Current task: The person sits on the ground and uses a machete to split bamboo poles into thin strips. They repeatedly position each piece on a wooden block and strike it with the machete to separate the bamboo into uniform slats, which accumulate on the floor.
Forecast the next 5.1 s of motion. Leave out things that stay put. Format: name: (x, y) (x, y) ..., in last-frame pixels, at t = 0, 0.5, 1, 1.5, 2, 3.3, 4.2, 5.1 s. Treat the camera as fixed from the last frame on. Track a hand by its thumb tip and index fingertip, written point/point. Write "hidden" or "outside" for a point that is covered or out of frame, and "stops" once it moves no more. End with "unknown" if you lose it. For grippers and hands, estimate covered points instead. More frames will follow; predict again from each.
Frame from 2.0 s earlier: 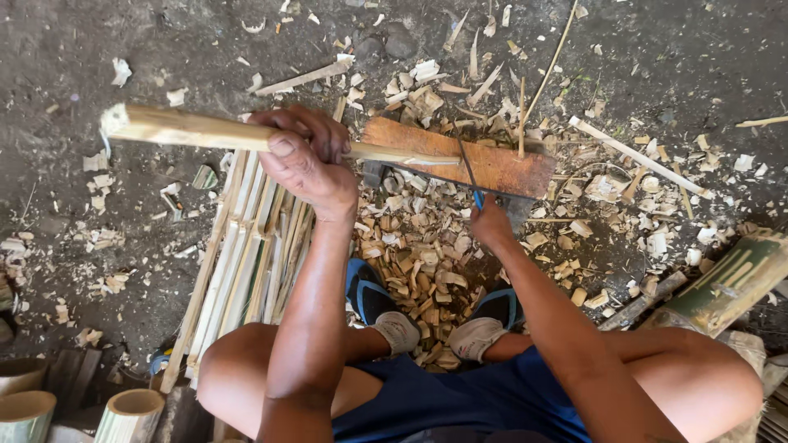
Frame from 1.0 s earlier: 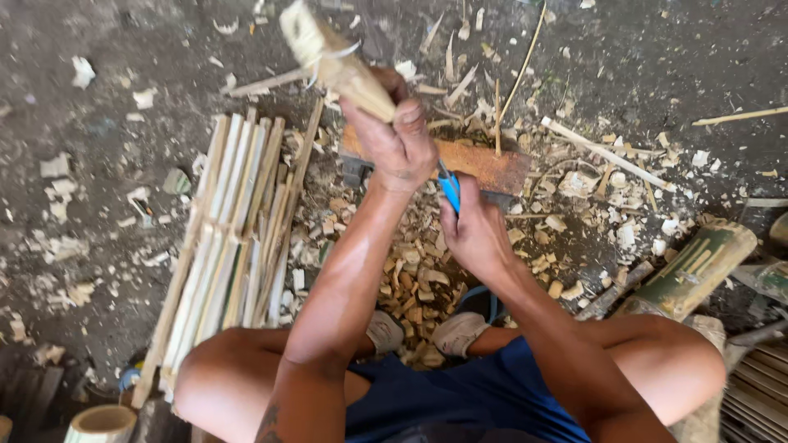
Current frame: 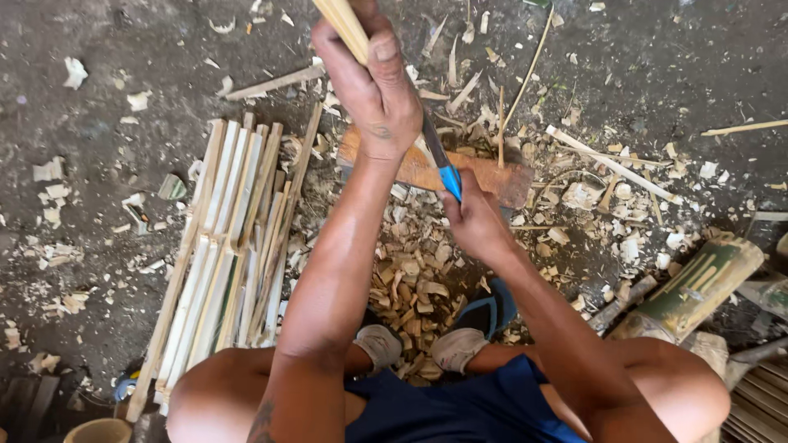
machete with blue handle: (435, 145) (450, 180) (464, 191) (450, 162) (464, 183) (262, 270) (220, 314) (221, 239)
bamboo slat with green patch: (367, 52) (297, 66) (312, 89) (383, 64) (350, 77) (167, 304) (63, 388) (114, 340)
pale bamboo slat: hidden hidden hidden hidden hidden (236, 247) (236, 247) (200, 228)
left hand: (387, 40)/(366, 10) (317, 65)/(308, 32) (334, 117)/(350, 54) (406, 60)/(402, 53) (374, 77)/(374, 67) (215, 315)/(207, 319) (139, 393)/(127, 396) (179, 323)/(171, 317)
right hand: (450, 198)/(457, 188) (455, 214)/(469, 203) (466, 223)/(478, 207) (459, 219)/(467, 214) (468, 230)/(475, 221) (325, 303)/(336, 295) (277, 329)/(292, 317) (286, 293)/(294, 286)

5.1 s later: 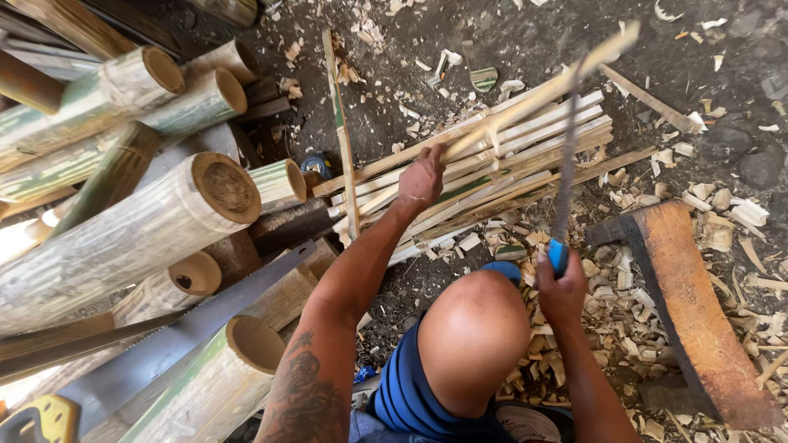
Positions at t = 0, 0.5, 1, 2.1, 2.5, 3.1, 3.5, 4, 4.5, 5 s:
machete with blue handle: (566, 172) (669, 230) (624, 240) outside outside outside outside outside outside (742, 319)
pale bamboo slat: (492, 124) (473, 87) (405, 117) outside outside outside outside outside outside outside
round pale bamboo node piece: hidden (438, 283) (404, 297) outside outside outside outside outside outside outside
left hand: (439, 165)/(438, 154) (500, 115)/(499, 146) (423, 141)/(432, 153) outside unknown
right hand: (541, 254)/(543, 255) (614, 324)/(619, 316) (598, 328)/(603, 324) (706, 396)/(724, 396) outside outside (765, 431)/(769, 425) outside outside (690, 366)/(700, 367)

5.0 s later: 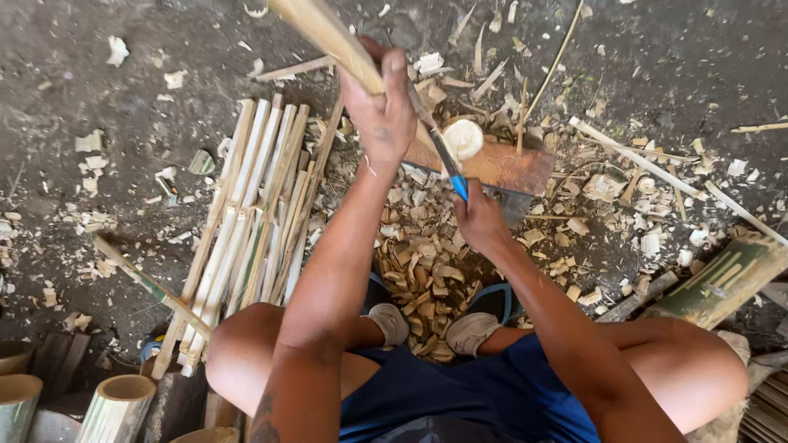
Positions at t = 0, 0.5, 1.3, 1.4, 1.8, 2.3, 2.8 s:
machete with blue handle: (443, 151) (454, 157) (583, 113) (548, 109) (446, 122) (448, 123) (449, 167)
pale bamboo slat: (369, 76) (397, 70) (420, 58) (418, 60) (377, 73) (386, 72) (367, 72)
round pale bamboo node piece: (463, 139) (467, 137) (527, 76) (510, 83) stops
thin bamboo sliver: hidden (532, 131) (585, 50) (658, 38) (633, 85) stops
left hand: (398, 58)/(389, 59) (422, 45)/(404, 37) (439, 21)/(414, 11) (439, 20)/(415, 13) (418, 54)/(408, 60) (428, 63)/(414, 68) (412, 67)/(400, 73)
right hand: (462, 203)/(468, 195) (467, 200)/(469, 201) (506, 188)/(507, 183) (497, 187)/(499, 184) (467, 191)/(471, 188) (460, 197)/(469, 186) (459, 209)/(472, 200)

